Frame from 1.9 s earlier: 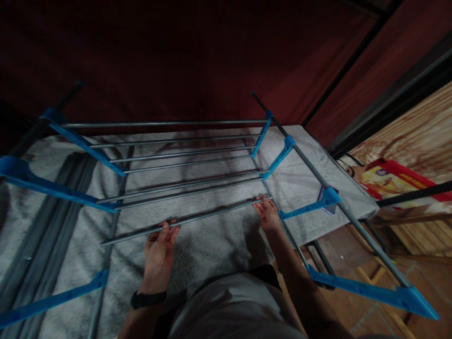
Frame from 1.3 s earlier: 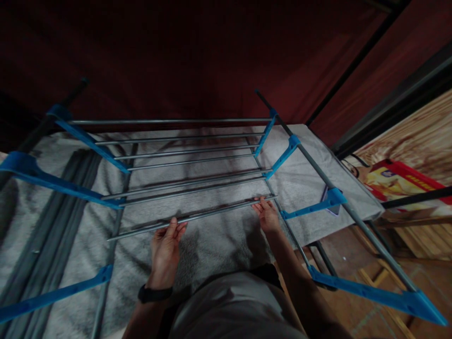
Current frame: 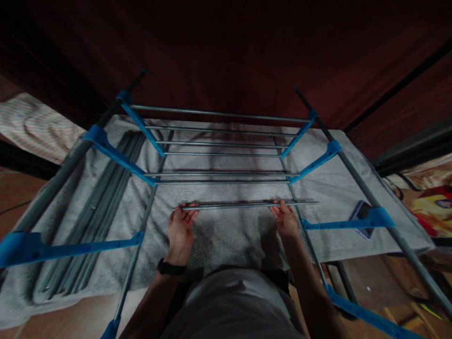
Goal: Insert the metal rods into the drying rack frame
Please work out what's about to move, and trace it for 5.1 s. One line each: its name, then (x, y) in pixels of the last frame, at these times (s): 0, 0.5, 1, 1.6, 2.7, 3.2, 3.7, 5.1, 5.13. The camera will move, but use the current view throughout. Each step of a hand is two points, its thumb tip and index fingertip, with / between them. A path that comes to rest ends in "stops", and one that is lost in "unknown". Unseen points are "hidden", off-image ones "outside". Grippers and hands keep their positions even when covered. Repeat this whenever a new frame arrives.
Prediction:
gray metal rod: (246, 204) (249, 205) (247, 206) (234, 207) (221, 208) (222, 207) (206, 191) (259, 190) (254, 192)
left hand: (179, 206)/(184, 206) (186, 203)/(190, 207) (200, 206)/(196, 213) (207, 207)/(203, 215) (213, 208)/(210, 210) (220, 207)/(217, 207) (236, 197)/(239, 195) (236, 203)/(239, 197) (235, 204)/(236, 199)
right hand: (279, 199)/(282, 205) (277, 201)/(281, 208) (274, 204)/(276, 205) (264, 207)/(265, 206) (264, 208)/(265, 207) (268, 208)/(268, 207) (266, 207)/(265, 206) (274, 202)/(272, 201) (273, 202)/(272, 201)

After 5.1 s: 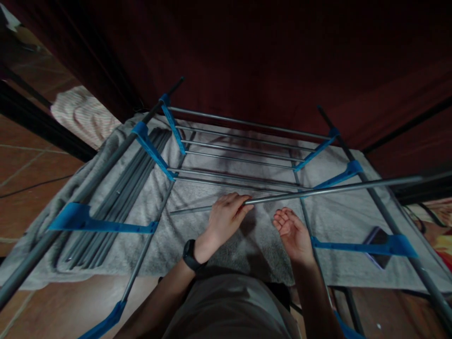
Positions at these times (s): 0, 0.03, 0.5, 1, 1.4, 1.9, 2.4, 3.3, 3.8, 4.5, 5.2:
gray metal rod: (275, 198) (270, 199) (240, 209) (230, 209) (226, 211) (228, 212) (228, 213) (243, 210) stops
left hand: (252, 207)/(254, 202) (250, 207)/(251, 203) (238, 212)/(241, 210) (236, 214)/(235, 210) (231, 214)/(231, 213) (231, 216)/(231, 214) (231, 217)/(232, 214) (182, 203)/(175, 195) (185, 201)/(182, 199) (190, 201)/(186, 203) (204, 202)/(199, 203)
right hand: (287, 213)/(285, 211) (287, 212)/(284, 211) (284, 212)/(286, 210) (286, 212)/(288, 210) (287, 212)/(287, 213) (285, 210)/(286, 215) (287, 211)/(288, 216) (300, 217)/(299, 218) (298, 216)/(297, 219) (295, 215)/(295, 218) (294, 216)/(294, 218)

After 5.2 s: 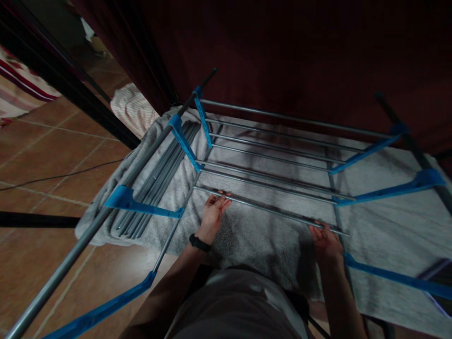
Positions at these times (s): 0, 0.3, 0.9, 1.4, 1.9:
gray metal rod: (263, 207) (263, 207) (262, 208) (260, 208) (254, 204)
left hand: (227, 196)/(222, 196) (229, 198)/(223, 198) (229, 198)/(220, 200) (241, 203)/(235, 202) (240, 201)/(232, 203)

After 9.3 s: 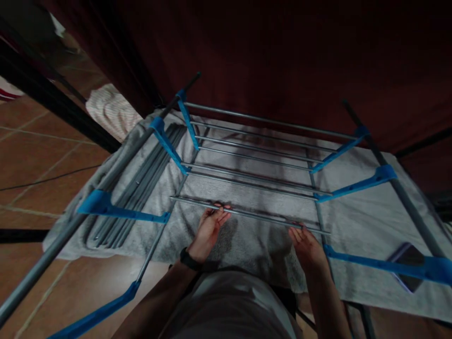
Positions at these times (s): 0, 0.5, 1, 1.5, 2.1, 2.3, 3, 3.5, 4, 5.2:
gray metal rod: (244, 214) (245, 214) (246, 212) (244, 210) (243, 208) (246, 205) (273, 149) (278, 195) (246, 207) (239, 213)
left hand: (224, 209)/(219, 208) (199, 198)/(202, 200) (185, 195)/(189, 195) (201, 196)/(199, 200) (228, 201)/(226, 200) (242, 203)/(240, 201) (248, 196)/(254, 187) (242, 208)/(245, 202) (232, 211)/(236, 207) (231, 216)/(234, 212)

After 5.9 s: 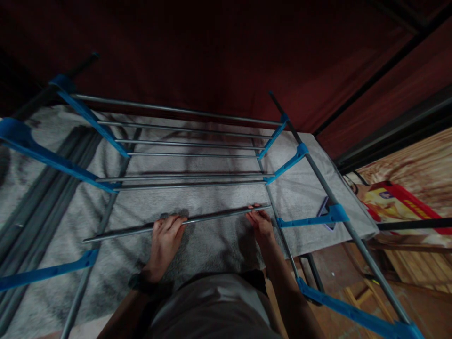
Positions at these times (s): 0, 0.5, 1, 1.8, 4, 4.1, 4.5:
gray metal rod: (192, 219) (193, 219) (195, 219) (195, 220) (207, 214) stops
left hand: (184, 224)/(188, 222) (187, 225)/(188, 221) (190, 226)/(191, 220) (190, 227)/(191, 221) (133, 219)/(130, 218) stops

